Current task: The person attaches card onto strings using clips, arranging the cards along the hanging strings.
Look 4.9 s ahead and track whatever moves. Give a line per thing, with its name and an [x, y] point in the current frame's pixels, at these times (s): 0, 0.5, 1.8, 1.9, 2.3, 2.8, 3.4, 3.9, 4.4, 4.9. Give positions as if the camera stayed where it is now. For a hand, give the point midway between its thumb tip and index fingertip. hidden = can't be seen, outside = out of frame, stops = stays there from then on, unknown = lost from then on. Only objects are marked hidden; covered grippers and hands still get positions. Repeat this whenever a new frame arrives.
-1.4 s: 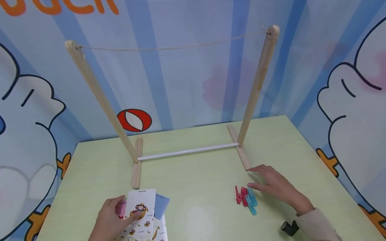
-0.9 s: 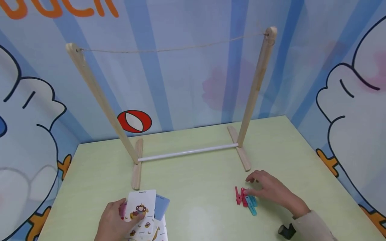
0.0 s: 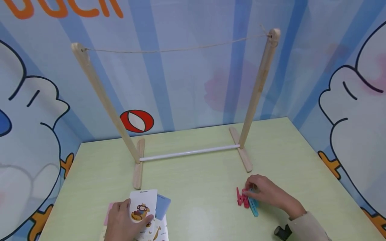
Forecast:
white monkey card: [142, 214] [142, 213] [141, 213] [141, 212] [142, 212] [142, 212] [140, 213] [140, 211] [142, 203] [148, 191]
red clothespin: [245, 199] [245, 199] [243, 198] [243, 198] [243, 195] [243, 191] [246, 189] [247, 187] [248, 184] [249, 177]
left hand: [144, 202] [146, 201] [143, 200] [143, 200] [143, 200] [142, 199] [136, 196] [136, 197] [139, 191] [144, 181]
right hand: [240, 185] [239, 186] [237, 188] [238, 187] [237, 185] [237, 182] [241, 181] [243, 179] [244, 177] [246, 170]

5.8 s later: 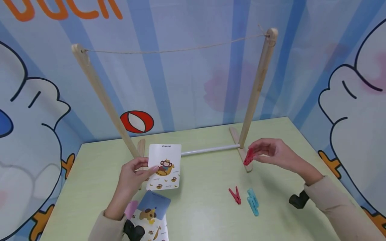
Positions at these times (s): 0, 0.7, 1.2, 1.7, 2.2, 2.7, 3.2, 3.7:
white monkey card: [164, 167] [177, 153] [183, 148] [189, 143] [196, 136] [201, 125] [207, 116] [214, 107]
red clothespin: [249, 157] [247, 144] [247, 140] [249, 135] [251, 129] [254, 121] [258, 111] [265, 96]
left hand: [158, 161] [169, 148] [175, 144] [180, 139] [186, 133] [191, 124] [196, 115] [201, 108]
right hand: [247, 151] [246, 140] [248, 135] [249, 130] [250, 125] [253, 118] [258, 109] [264, 95]

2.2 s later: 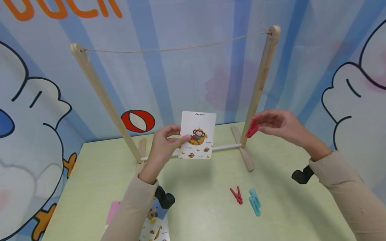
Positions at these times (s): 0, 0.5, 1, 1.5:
white monkey card: [197, 135] [202, 125] [208, 115] [215, 107]
red clothespin: [253, 129] [255, 121] [260, 110] [267, 95]
left hand: [187, 132] [192, 123] [197, 115] [202, 107]
right hand: [252, 124] [255, 118] [259, 108] [266, 94]

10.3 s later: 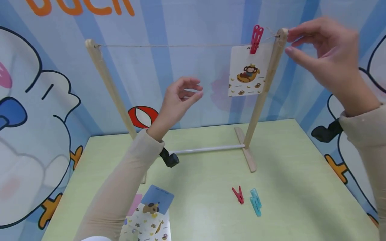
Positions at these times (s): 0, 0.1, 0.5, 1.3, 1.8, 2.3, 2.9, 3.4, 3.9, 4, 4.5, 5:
left hand: [200, 91] [198, 94] [191, 108] [175, 130] [169, 137] [166, 148] [167, 160] [165, 170] [162, 180] [161, 182] [154, 186] [154, 194]
right hand: [282, 48] [278, 54] [265, 80] [246, 117] [241, 126] [236, 135] [229, 146] [227, 156] [227, 164] [227, 166] [228, 176] [230, 181]

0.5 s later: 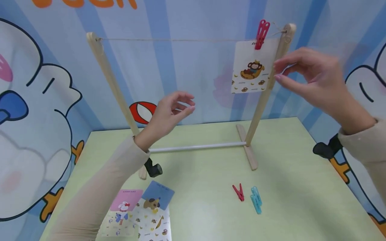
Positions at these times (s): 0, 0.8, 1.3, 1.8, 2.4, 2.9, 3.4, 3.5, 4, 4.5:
left hand: [193, 105] [177, 127] [171, 134] [168, 145] [168, 157] [166, 167] [163, 176] [162, 178] [155, 183] [154, 191]
right hand: [270, 77] [250, 114] [244, 124] [239, 133] [231, 144] [228, 154] [229, 162] [229, 164] [230, 174] [231, 178]

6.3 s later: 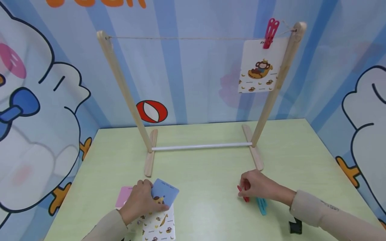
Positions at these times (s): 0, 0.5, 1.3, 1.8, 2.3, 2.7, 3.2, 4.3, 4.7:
left hand: [163, 191] [163, 191] [162, 190] [163, 190] [162, 189] [162, 188] [160, 187] [154, 185] [153, 183]

